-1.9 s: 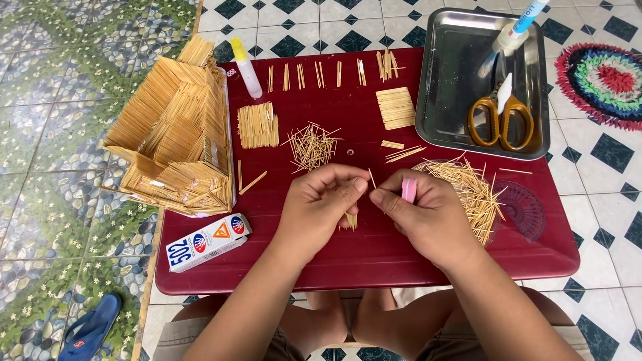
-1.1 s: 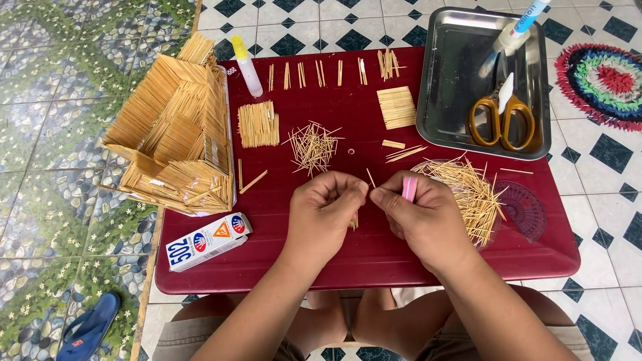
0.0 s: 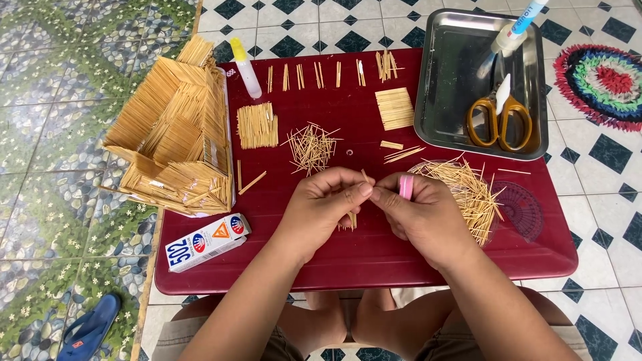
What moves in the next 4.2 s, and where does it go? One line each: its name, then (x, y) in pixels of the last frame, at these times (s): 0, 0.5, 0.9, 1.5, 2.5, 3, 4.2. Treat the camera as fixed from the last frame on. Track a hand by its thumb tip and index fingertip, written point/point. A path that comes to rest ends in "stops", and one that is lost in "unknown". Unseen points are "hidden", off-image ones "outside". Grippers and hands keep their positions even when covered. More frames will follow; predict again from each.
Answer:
small pink tool: (406, 188) (401, 203) (397, 207) (393, 208) (398, 207) (402, 210) (397, 214)
wooden toothpick: (367, 182) (358, 190) (365, 200) (370, 205) (366, 203) (367, 202) (367, 196)
left hand: (369, 188)/(370, 187) (362, 187)/(359, 185) (368, 196)/(368, 193) (376, 204)/(371, 206) (369, 201)/(366, 204) (367, 197)/(366, 201) (363, 192)/(361, 198)
right hand: (373, 192)/(376, 201) (369, 229)/(372, 174) (368, 235)/(371, 171) (371, 235)/(374, 177) (374, 230)/(376, 182) (379, 222)/(376, 186) (375, 204)/(369, 192)

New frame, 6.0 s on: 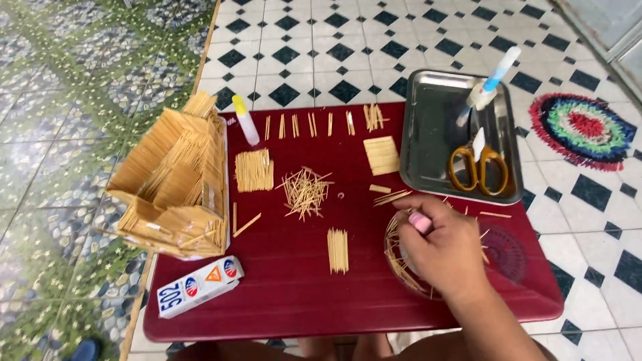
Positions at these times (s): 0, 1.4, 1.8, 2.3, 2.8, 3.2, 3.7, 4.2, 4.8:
small pink tool: (419, 222) (435, 226) (428, 205) (406, 226) (398, 240) (398, 244) (398, 246) (400, 241) (431, 216)
wooden toothpick: hidden hidden (395, 209) (364, 223) (360, 226) (360, 228) (358, 230) (344, 223) hidden
left hand: (442, 330)/(419, 302) (304, 200)/(305, 201) (328, 212)/(331, 217) (359, 241)/(358, 233) (356, 242)/(357, 236) (355, 240)/(356, 235) (352, 243)/(356, 231) (347, 230)/(349, 228) (297, 197)/(295, 185)
right hand: (406, 224)/(401, 205) (426, 240)/(442, 238) (399, 211)/(395, 209) (372, 239)/(374, 202) (374, 234)/(365, 211) (371, 234)/(367, 219) (373, 232)/(367, 227) (377, 230)/(372, 219) (429, 223)/(427, 204)

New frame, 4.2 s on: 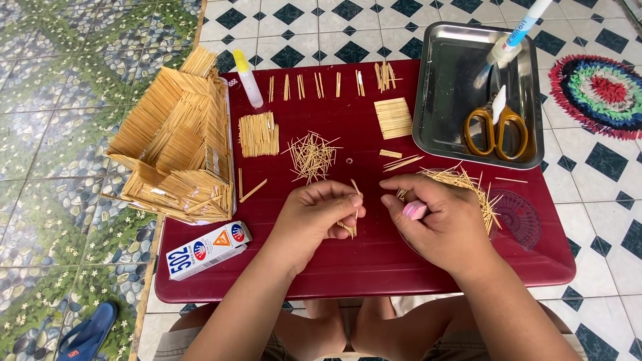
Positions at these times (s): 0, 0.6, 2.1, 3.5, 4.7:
small pink tool: (414, 210) (446, 186) (423, 188) (428, 190) (429, 192)
wooden toothpick: hidden hidden (397, 195) (357, 187) hidden
left hand: (359, 200)/(361, 198) (306, 167)/(305, 155) (344, 185)/(351, 184) (355, 193)/(358, 200) (311, 161)/(306, 153)
right hand: (391, 199)/(386, 188) (444, 194)/(442, 174) (396, 196)/(392, 195) (400, 190)/(395, 187) (411, 198)/(407, 190)

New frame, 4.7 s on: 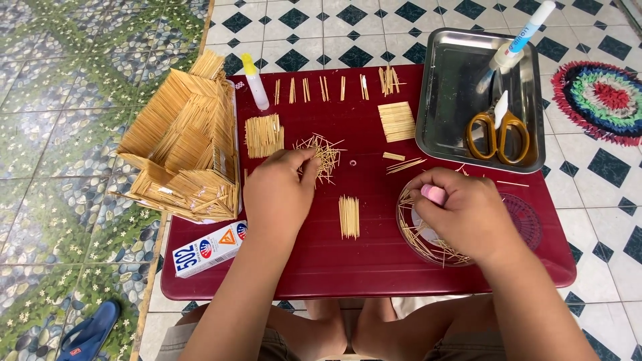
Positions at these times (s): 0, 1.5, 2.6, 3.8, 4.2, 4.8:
small pink tool: (433, 194) (416, 213) (407, 213) (433, 184) (444, 180) (445, 179)
wooden toothpick: hidden hidden hidden (376, 197) (358, 188) (348, 171)
left hand: (316, 162)/(311, 153) (339, 184)/(347, 182) (341, 185)/(349, 184) (376, 208)/(375, 208) (359, 203)/(356, 203) (347, 186)/(347, 186)
right hand: (416, 199)/(411, 191) (422, 222)/(415, 211) (411, 226)/(409, 209) (400, 189)/(400, 187) (412, 185)/(408, 181) (412, 184)/(408, 178)

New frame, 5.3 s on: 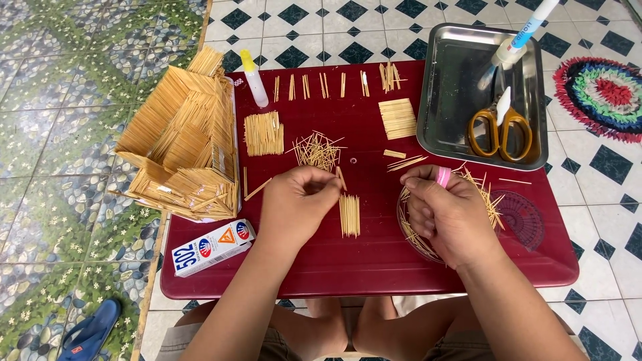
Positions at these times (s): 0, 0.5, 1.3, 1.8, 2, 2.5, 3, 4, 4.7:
small pink tool: (442, 176) (444, 178) (433, 208) (424, 187) (420, 190) (382, 205) (392, 188) (390, 195) (379, 210)
wooden toothpick: hidden hidden hidden (389, 188) (385, 194) (376, 195) (366, 199) (368, 205) (373, 204)
left hand: (339, 184)/(339, 184) (306, 158)/(309, 147) (327, 176)/(335, 167) (382, 211)/(381, 199) (379, 212)/(377, 201) (369, 219)/(371, 210) (364, 215)/(368, 212) (357, 216)/(365, 216) (369, 217)/(373, 211)
right hand: (411, 181)/(407, 175) (413, 184)/(409, 176) (424, 223)/(416, 216) (393, 194)/(392, 187) (390, 196)/(389, 191) (381, 210)/(382, 224) (390, 197)/(390, 211) (386, 201)/(373, 196) (384, 212)/(384, 232)

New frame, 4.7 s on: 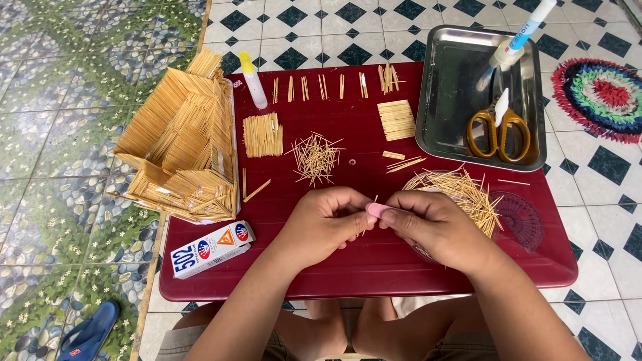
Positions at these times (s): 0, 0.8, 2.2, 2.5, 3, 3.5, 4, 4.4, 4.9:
small pink tool: (379, 211) (398, 188) (399, 211) (397, 212) (397, 212) (397, 212) (398, 211) stops
left hand: (370, 218)/(373, 211) (364, 214)/(371, 209) (377, 206)/(379, 210) (377, 210)/(376, 216) stops
right hand: (384, 213)/(384, 233) (396, 196)/(390, 204) (377, 240)/(374, 187) (376, 244)/(373, 188) (379, 243)/(375, 189) (379, 244)/(376, 191) (381, 244)/(378, 192) (378, 248)/(378, 186) (377, 243)/(376, 187)

